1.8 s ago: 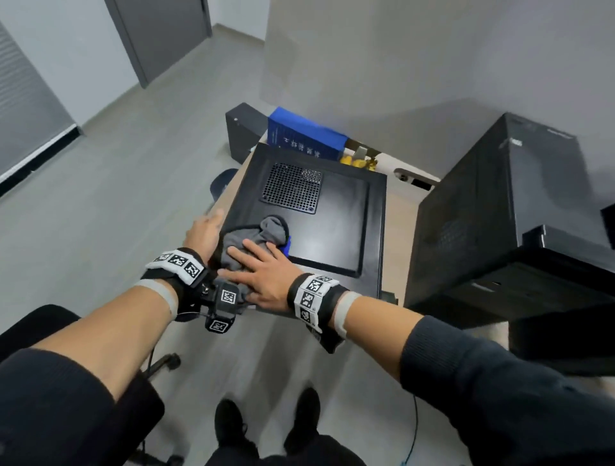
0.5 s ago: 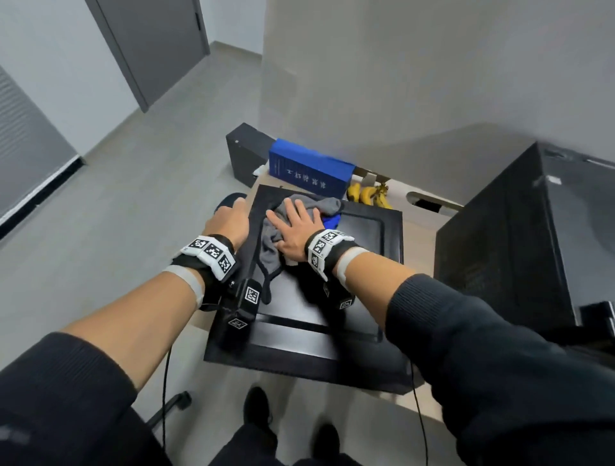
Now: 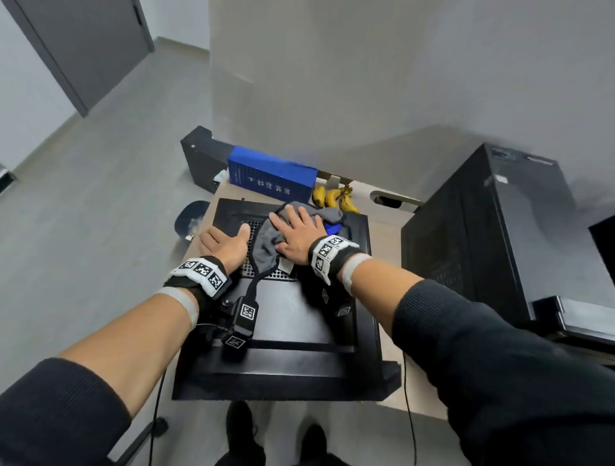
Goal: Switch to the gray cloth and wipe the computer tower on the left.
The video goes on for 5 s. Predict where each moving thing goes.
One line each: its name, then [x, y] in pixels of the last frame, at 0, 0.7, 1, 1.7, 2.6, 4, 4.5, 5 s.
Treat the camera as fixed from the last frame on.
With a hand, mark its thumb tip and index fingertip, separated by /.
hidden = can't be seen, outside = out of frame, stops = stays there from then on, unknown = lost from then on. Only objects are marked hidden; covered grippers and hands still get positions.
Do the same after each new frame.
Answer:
gray and blue cloth: [283, 233] [334, 260] [337, 304] [380, 437] [261, 406] [181, 373] [187, 377] [275, 380]
black computer tower with side vent: [286, 303] [286, 303] [286, 303] [286, 303] [286, 303] [293, 326] [303, 334] [387, 361]
left hand: [244, 225]/[207, 230] [277, 253]/[206, 229] [284, 271]/[222, 241] [348, 387]/[349, 374] [283, 400]/[265, 390] [173, 362]/[159, 356] [185, 370]/[182, 362] [271, 385]/[279, 374]
right hand: [278, 245]/[271, 214] [333, 270]/[343, 239] [340, 320]/[344, 281] outside/[358, 453] [408, 399]/[406, 370] [383, 382]/[380, 370] [407, 376]/[401, 373] [417, 355]/[411, 363]

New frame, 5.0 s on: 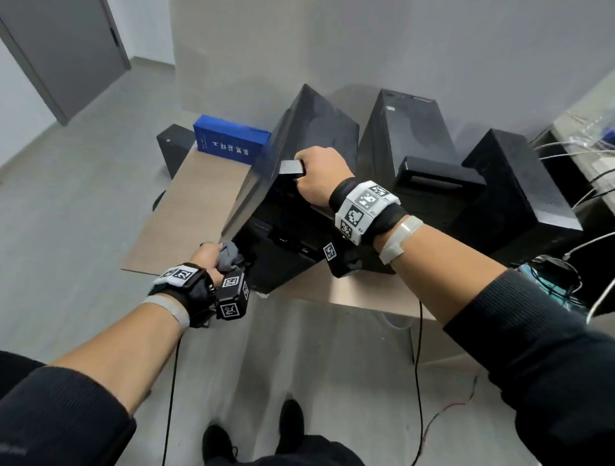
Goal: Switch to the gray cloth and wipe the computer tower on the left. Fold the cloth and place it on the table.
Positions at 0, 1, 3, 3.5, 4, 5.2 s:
gray and blue cloth: [229, 256] [233, 238] [547, 339] [537, 308] [504, 306] [487, 321]
black computer tower with side vent: [291, 192] [272, 177] [265, 180] stops
left hand: [225, 254]/[233, 256] [226, 228]/[243, 228] [539, 306]/[547, 294] [566, 304]/[593, 312] [492, 266]/[516, 271] [442, 310]/[442, 300]
right hand: [305, 178]/[302, 183] [284, 161]/[286, 151] [558, 306]/[532, 312] [567, 309]/[523, 335] [528, 309]/[533, 312] [550, 329]/[548, 322]

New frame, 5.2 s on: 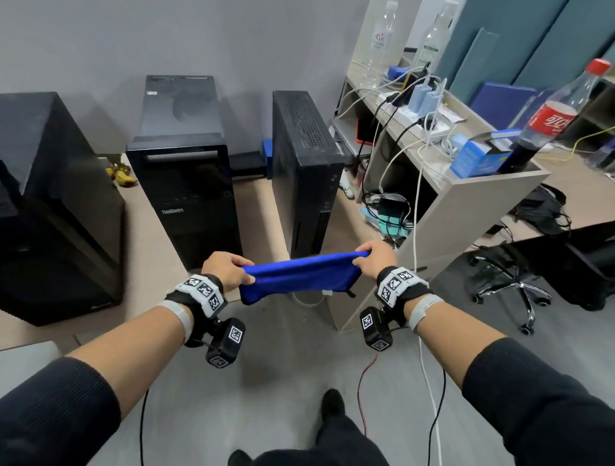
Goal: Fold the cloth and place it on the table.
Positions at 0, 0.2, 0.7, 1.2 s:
gray and blue cloth: [301, 275] [318, 270] [359, 258] [363, 264]
left hand: [253, 281]/[254, 270] [272, 266]/[262, 273] [346, 235]/[362, 245] [347, 264]/[344, 259]
right hand: [357, 260]/[356, 255] [365, 258]/[376, 266] [355, 247]/[356, 248] [380, 251]/[372, 250]

